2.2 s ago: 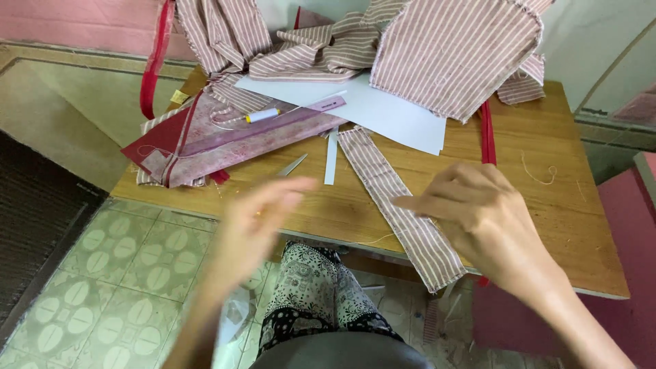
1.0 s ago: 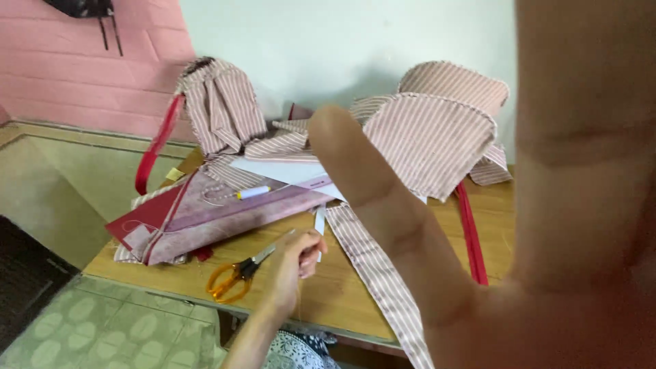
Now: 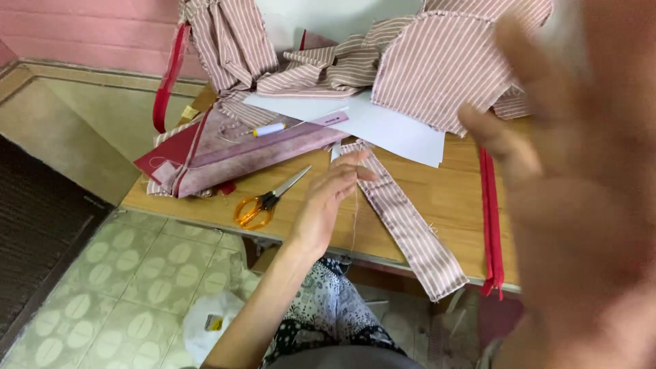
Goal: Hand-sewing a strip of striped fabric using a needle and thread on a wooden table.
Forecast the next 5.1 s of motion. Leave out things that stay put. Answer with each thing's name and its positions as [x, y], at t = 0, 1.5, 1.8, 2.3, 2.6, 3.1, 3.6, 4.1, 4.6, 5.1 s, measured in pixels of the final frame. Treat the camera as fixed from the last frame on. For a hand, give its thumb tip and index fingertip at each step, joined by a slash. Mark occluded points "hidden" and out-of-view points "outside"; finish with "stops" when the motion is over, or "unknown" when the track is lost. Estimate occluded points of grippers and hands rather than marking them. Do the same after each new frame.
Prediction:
narrow striped fabric strip: [402, 219] [399, 240] [389, 249] [390, 250] [385, 243] [380, 230] [379, 227] [379, 221] [375, 221] [382, 225]
sewing needle with white thread: [358, 176] [427, 218] [402, 214] [401, 217] [389, 206] [416, 237] [419, 235] [418, 237] [419, 222] [419, 224]
left hand: [355, 175]/[375, 177] [429, 243]/[414, 226] [419, 237]/[394, 226] [418, 236]/[392, 229] [382, 204]/[381, 220] [405, 247]/[415, 241] [403, 246]/[417, 242] [409, 242]/[416, 239] [411, 217]/[416, 219] unknown
right hand: [467, 129]/outside [443, 238]/[446, 232] [432, 247]/[433, 245] [434, 240]/[429, 237] [433, 242]/[430, 241] [431, 236]/[430, 236] [433, 236]/[431, 235] [428, 240]/[425, 239] [426, 239]/[427, 242] [435, 229]/[441, 229]

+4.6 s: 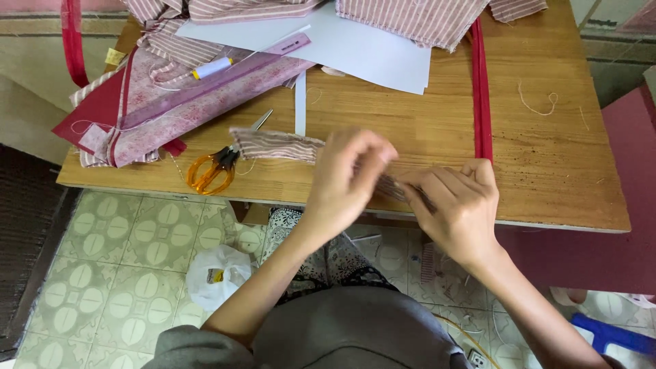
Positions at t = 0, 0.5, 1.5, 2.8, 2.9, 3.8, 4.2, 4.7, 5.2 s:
narrow striped fabric strip: [343, 164] [354, 166] [354, 144] [365, 149] [365, 147] [360, 144] [350, 137] [352, 145] [358, 154]
sewing needle with white thread: [393, 160] [394, 162] [395, 166] [55, 173] [121, 166] [404, 156] [401, 159] [404, 159] [308, 123]
right hand: [403, 179]/[404, 182] [415, 165]/[421, 164] [405, 170]/[406, 169] [424, 156]/[431, 154] [424, 156]/[429, 152] [416, 161]/[416, 159] [402, 169]/[409, 170] [407, 170]/[409, 171] [408, 173]/[412, 177]

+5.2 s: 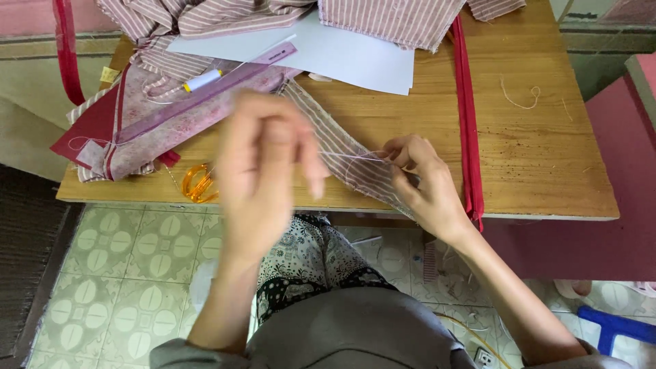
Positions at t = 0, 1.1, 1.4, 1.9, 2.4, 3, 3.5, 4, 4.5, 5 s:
narrow striped fabric strip: [346, 156] [348, 149] [348, 149] [340, 142] [355, 158] [337, 157] [352, 151] [344, 168] [344, 172] [344, 165]
sewing needle with white thread: [287, 127] [390, 161] [389, 162] [393, 160] [330, 125] [165, 106] [305, 140] [389, 161] [389, 158] [394, 159]
left hand: [281, 120]/[301, 129] [378, 172]/[386, 166] [378, 172]/[384, 171] [388, 157]/[384, 147] [321, 123]/[338, 128] [124, 110]/[142, 106] unknown
right hand: [396, 172]/[400, 175] [399, 161]/[395, 158] [398, 162]/[395, 160] [398, 168]/[399, 168] [397, 169]/[400, 171] [388, 170]/[387, 172] [405, 165]/[408, 165] [396, 167]/[395, 161] [407, 163]/[399, 157] [402, 163]/[400, 160]

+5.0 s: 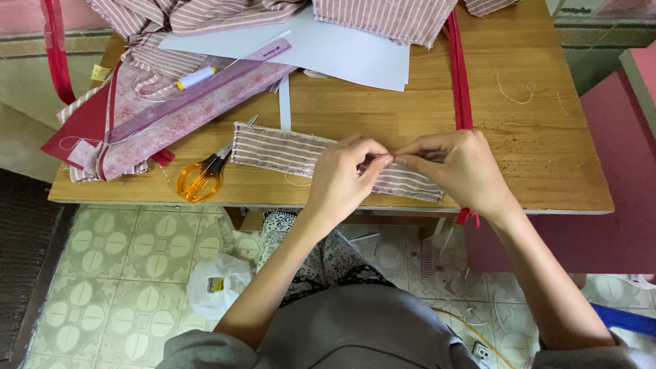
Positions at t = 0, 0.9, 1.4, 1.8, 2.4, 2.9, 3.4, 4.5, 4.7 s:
narrow striped fabric strip: [340, 162] [337, 155] [329, 146] [346, 155] [337, 148] [343, 144] [342, 143] [341, 146] [341, 149]
sewing needle with white thread: [391, 155] [387, 161] [391, 150] [282, 103] [9, 103] [391, 158] [391, 154] [184, 115] [38, 153]
left hand: [385, 157]/[386, 156] [379, 169]/[384, 169] [386, 147]/[386, 149] [285, 105]/[301, 106] outside [382, 167]/[386, 164] [380, 164]/[389, 161] [203, 122]/[223, 130] [14, 176]/[37, 162]
right hand: [399, 158]/[396, 156] [400, 155]/[399, 158] [396, 164]/[403, 164] [399, 165]/[403, 171] [392, 158]/[397, 159] [402, 157]/[397, 156] [399, 157]/[398, 158] [400, 166]/[400, 172] [398, 167]/[399, 171]

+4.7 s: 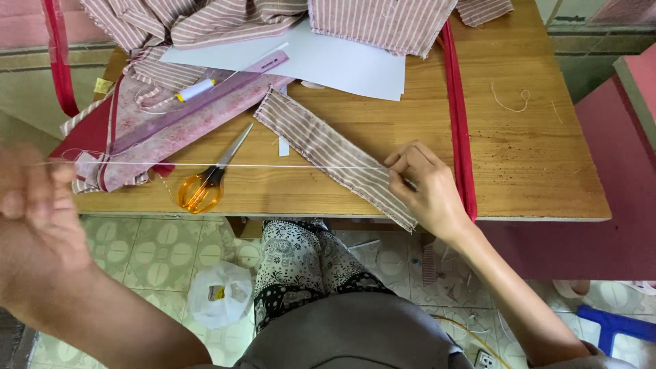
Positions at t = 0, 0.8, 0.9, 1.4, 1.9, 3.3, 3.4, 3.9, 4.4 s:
sewing needle with white thread: [43, 163] [383, 158] [387, 159] [389, 158] [371, 157] [390, 160] [377, 145] [101, 98] [118, 94]
left hand: [20, 186]/[42, 172] [384, 167]/[388, 160] [391, 167]/[390, 163] [386, 167]/[390, 160] [363, 164]/[386, 135] [391, 157]/[392, 161] [372, 139]/[382, 143] [108, 101]/[138, 111] [119, 107]/[151, 108]
right hand: [395, 173]/[395, 177] [400, 171]/[400, 153] [405, 165]/[402, 156] [403, 158]/[398, 155] [407, 164]/[402, 160] [400, 177]/[408, 176] [393, 177]/[401, 178] [394, 176]/[402, 184] [392, 177]/[397, 183]

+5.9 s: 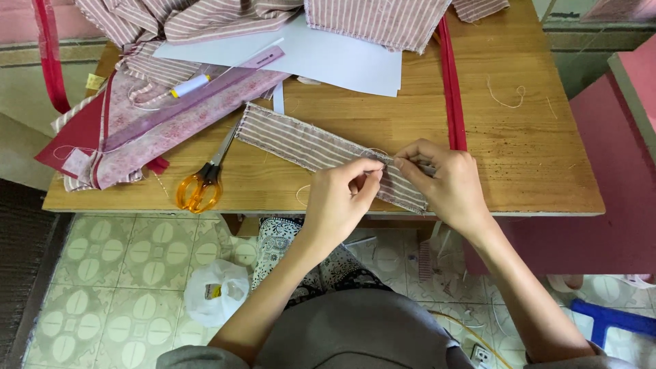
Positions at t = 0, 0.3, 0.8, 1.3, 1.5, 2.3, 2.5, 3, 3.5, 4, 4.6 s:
narrow striped fabric strip: [332, 154] [330, 153] [327, 143] [340, 143] [340, 140] [339, 141] [338, 142] [336, 142] [327, 138] [343, 143] [334, 150]
sewing needle with white thread: [385, 166] [385, 164] [386, 159] [301, 116] [194, 99] [357, 153] [391, 164] [388, 164] [388, 157] [256, 103] [99, 97]
left hand: [375, 176]/[386, 171] [375, 173]/[385, 171] [381, 160]/[381, 161] [286, 112]/[301, 118] [196, 117]/[209, 90] [345, 154]/[354, 145] [380, 173]/[387, 172] [380, 174]/[384, 173] [383, 160]/[381, 156] [252, 104]/[266, 101] [104, 110]/[122, 108]
right hand: [397, 163]/[394, 161] [398, 163]/[395, 161] [395, 170]/[396, 170] [392, 168]/[397, 170] [398, 168]/[401, 172] [400, 162]/[398, 159] [401, 162]/[399, 160] [399, 164]/[400, 163] [397, 168]/[400, 168] [404, 166]/[406, 168] [395, 162]/[395, 158]

